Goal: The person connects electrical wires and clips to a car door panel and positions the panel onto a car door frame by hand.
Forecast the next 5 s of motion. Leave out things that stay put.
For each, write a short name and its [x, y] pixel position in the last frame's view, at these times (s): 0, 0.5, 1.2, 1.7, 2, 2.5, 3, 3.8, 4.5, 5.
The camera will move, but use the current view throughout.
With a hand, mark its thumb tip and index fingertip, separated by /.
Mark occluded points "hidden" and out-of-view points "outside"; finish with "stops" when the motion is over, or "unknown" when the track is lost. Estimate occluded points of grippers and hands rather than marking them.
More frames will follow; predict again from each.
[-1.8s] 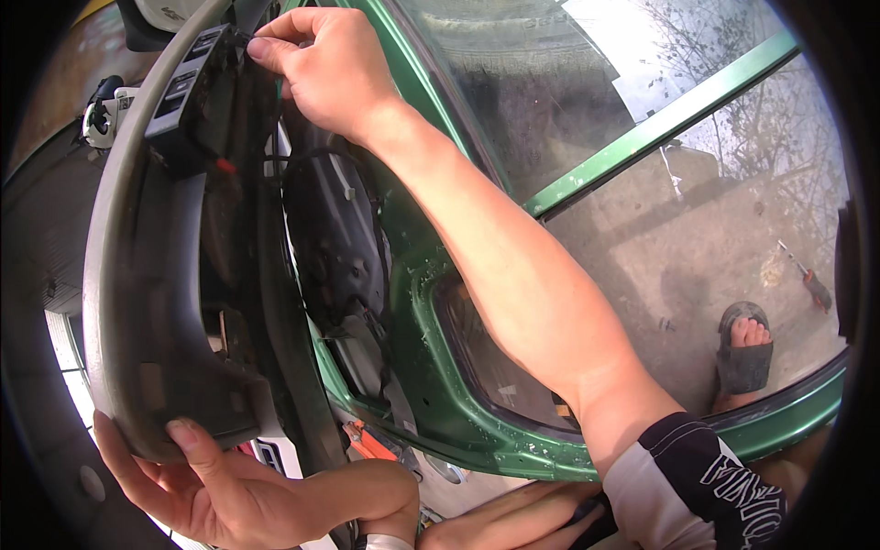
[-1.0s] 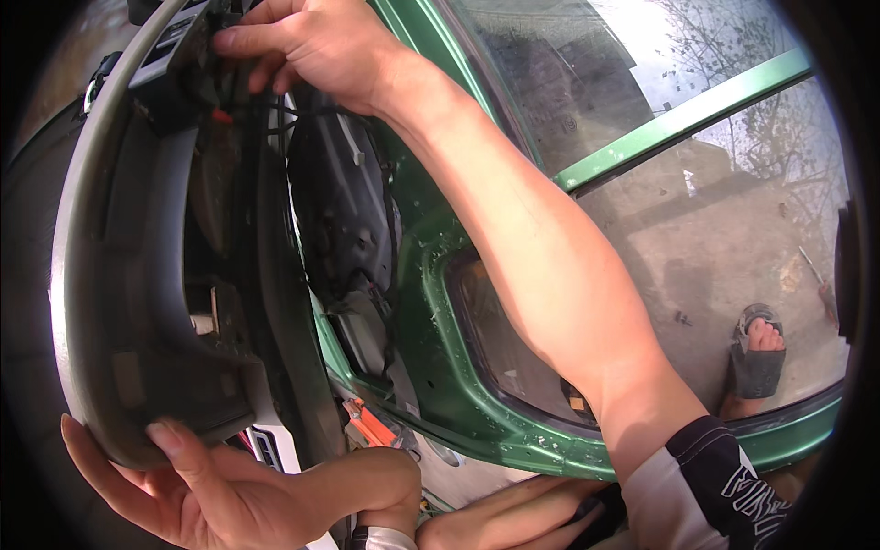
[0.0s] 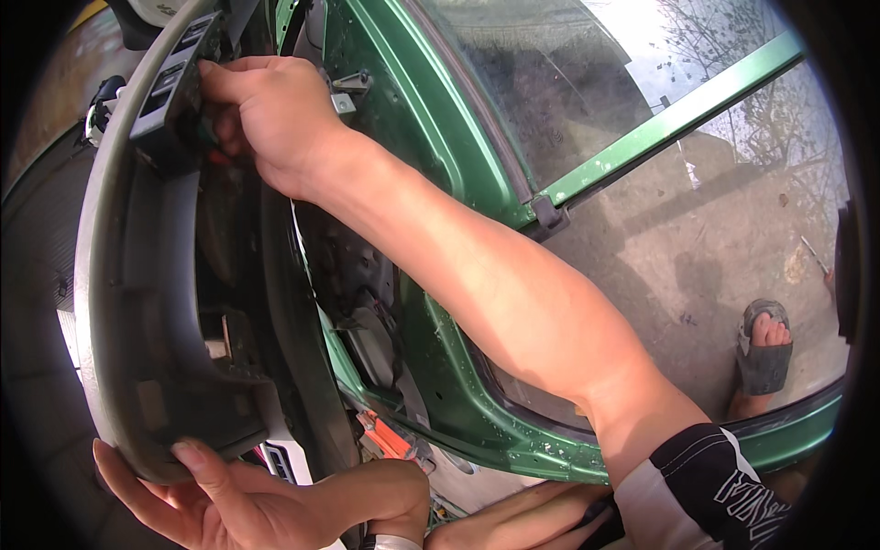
grey car door trim panel with window switches: [172, 241] [172, 241] [177, 242] [180, 243] [184, 243] [186, 246] [191, 245] stops
right hand: [204, 69]/[203, 97] [192, 85]/[194, 104] [204, 76]/[204, 94] [229, 65]/[211, 87] [209, 75]/[206, 85] [217, 85]/[209, 97] [219, 70]/[205, 84] [222, 71]/[213, 88] [218, 65]/[213, 91] [220, 67]/[214, 78]

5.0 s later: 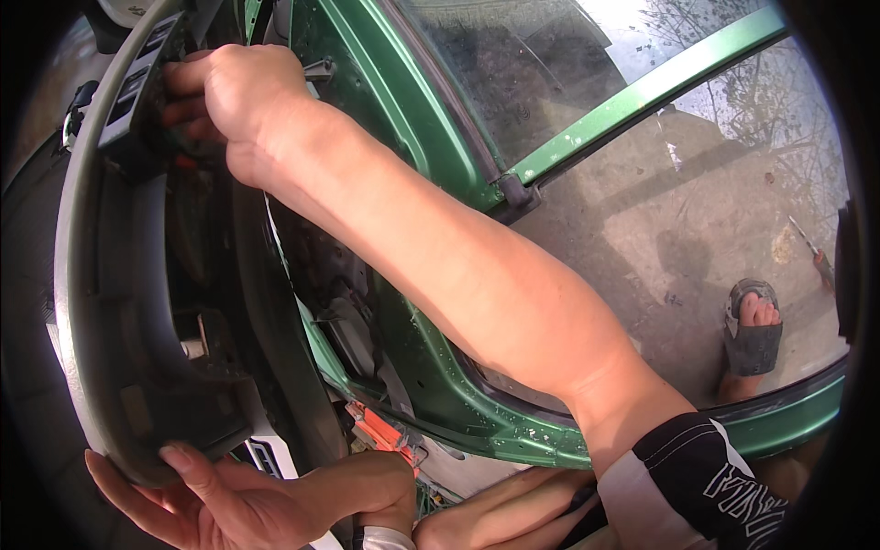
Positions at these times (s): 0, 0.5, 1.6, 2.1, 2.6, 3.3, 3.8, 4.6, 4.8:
right hand: [176, 68]/[172, 80] [172, 76]/[168, 85] [171, 77]/[172, 91] [172, 73]/[165, 88] [174, 75]/[174, 88] [182, 71]/[172, 93] [184, 76]/[175, 97] [180, 83]/[169, 98] [183, 77]/[169, 92]

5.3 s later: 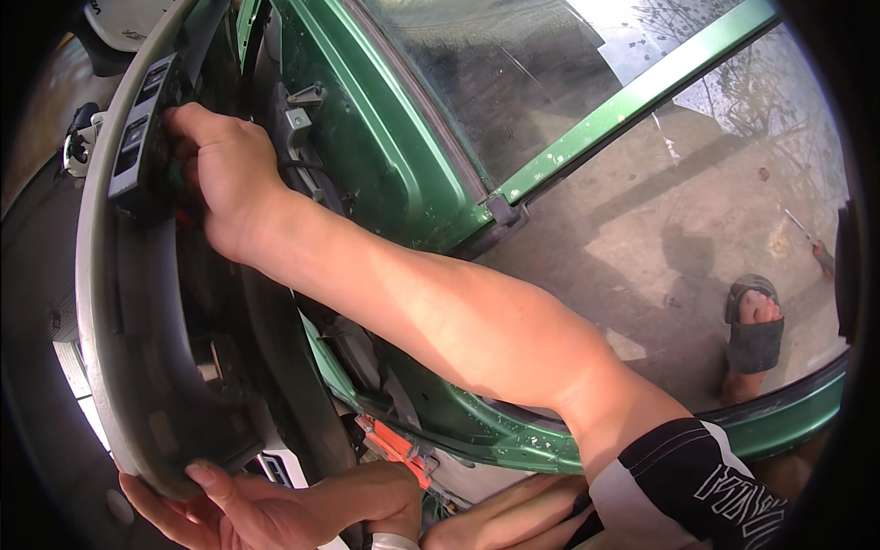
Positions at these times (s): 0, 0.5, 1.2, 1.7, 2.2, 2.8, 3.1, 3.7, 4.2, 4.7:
grey car door trim panel with window switches: [165, 278] [156, 282] [148, 287] [147, 289] [148, 289] stops
left hand: [196, 467]/[123, 483] [183, 467]/[114, 480] [187, 481]/[114, 509] [188, 482]/[112, 508] [182, 483]/[107, 509] [193, 486]/[122, 518] [196, 479]/[119, 505] stops
right hand: [178, 113]/[169, 140] [168, 107]/[157, 130] [171, 114]/[164, 129] [168, 107]/[162, 114] [164, 112]/[155, 125] [172, 109]/[164, 131] [175, 115]/[167, 119] [164, 106]/[154, 128] [165, 108]/[162, 135] [169, 104]/[167, 126]

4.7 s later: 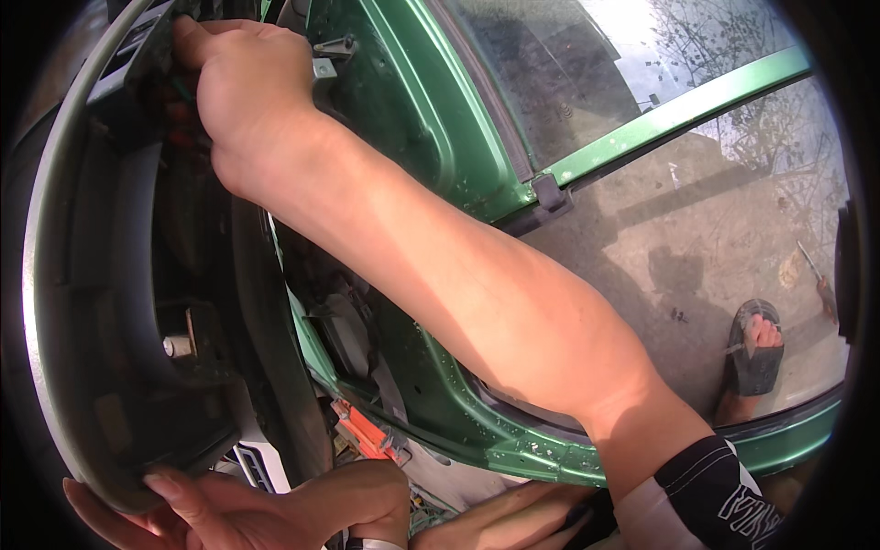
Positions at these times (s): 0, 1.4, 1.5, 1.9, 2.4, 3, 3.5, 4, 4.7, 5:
grey car door trim panel with window switches: [132, 234] [136, 233] [136, 232] [134, 232] [121, 212] [115, 223] [124, 217] [122, 215] [132, 227] [122, 218]
black wire with connector plug: [171, 44] [178, 49] [174, 50] [178, 43] [259, 19] outside outside outside outside [207, 10]
right hand: [189, 23]/[181, 48] [192, 35]/[177, 54] [190, 27]/[171, 44] [190, 49]/[187, 53] outside/[236, 25] outside outside outside outside outside/[219, 9]

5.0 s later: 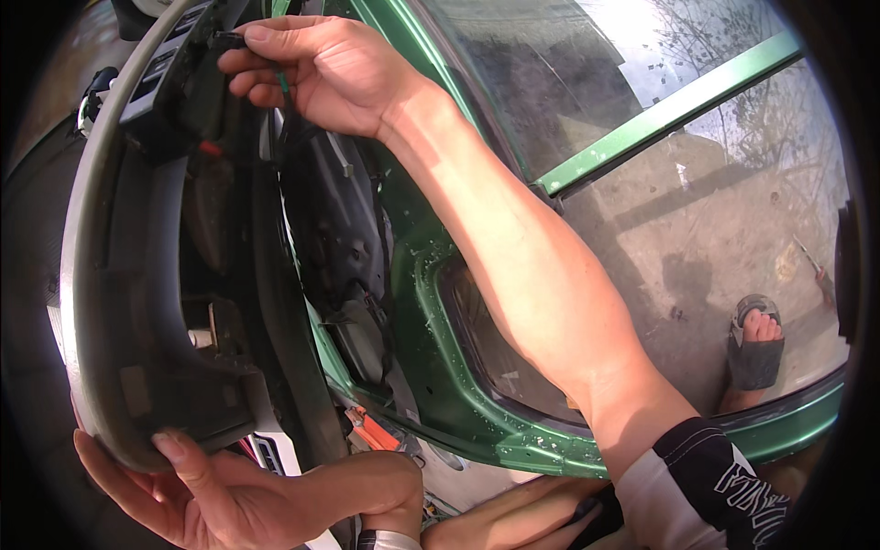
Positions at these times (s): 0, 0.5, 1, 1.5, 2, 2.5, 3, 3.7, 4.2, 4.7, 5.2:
grey car door trim panel with window switches: [162, 227] [162, 226] [169, 226] [171, 223] [173, 225] [176, 223] [176, 233] [168, 234] [119, 253] [124, 373] [150, 399]
black wire with connector plug: [230, 41] [221, 44] [200, 69] [202, 68] [200, 67] [211, 56] [204, 66] [201, 63] hidden hidden hidden
left hand: [142, 438]/[94, 432] [150, 444]/[103, 435] [150, 435]/[100, 423] [154, 444]/[101, 432] [176, 437]/[87, 445] [177, 437]/[90, 445] [191, 449]/[96, 461] [183, 456]/[96, 469] [188, 431]/[119, 426] [198, 411]/[118, 399] [218, 419]/[133, 409]
right hand: [263, 23]/[240, 40] [231, 44]/[224, 48] [205, 69]/[204, 81] [204, 59]/[208, 72] [208, 53]/[196, 71] [229, 48]/[222, 43] [211, 68]/[230, 45] [224, 52]/[224, 39] [250, 25]/[262, 49] [355, 145]/[331, 120] [328, 177]/[324, 165]

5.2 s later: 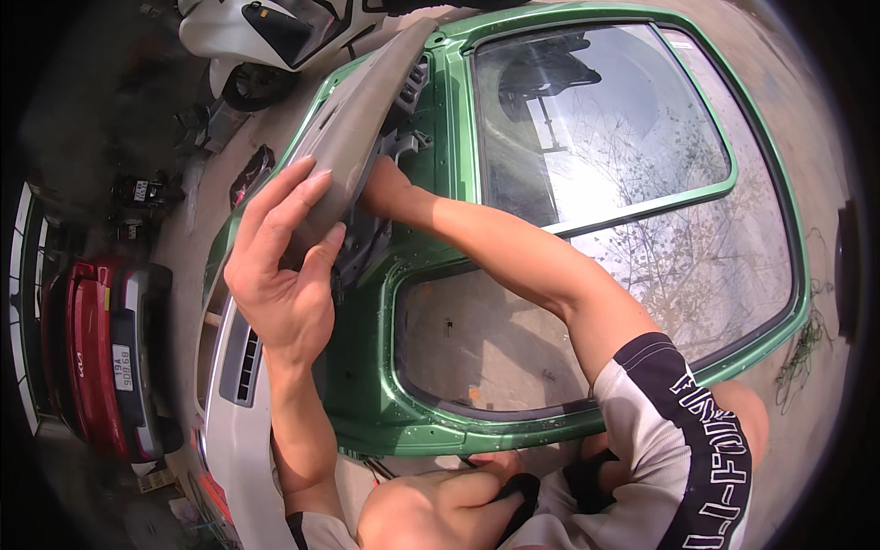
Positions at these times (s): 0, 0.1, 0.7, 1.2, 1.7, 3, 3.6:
grey car door trim panel with window switches: [316, 186] [343, 180] [351, 211] [359, 212] [380, 227] [384, 236] [406, 234]
left hand: [331, 236]/[323, 175] [362, 235]/[355, 177] [374, 280]/[379, 240] [362, 269]/[356, 226] [392, 279]/[389, 245] [443, 296]/[437, 269] [394, 281]/[365, 248]
right hand: [354, 188]/[354, 179] [367, 173]/[362, 164] [353, 176]/[347, 159] [374, 196]/[375, 183] [401, 201]/[398, 194] [436, 185]/[420, 169] [394, 236]/[387, 203]

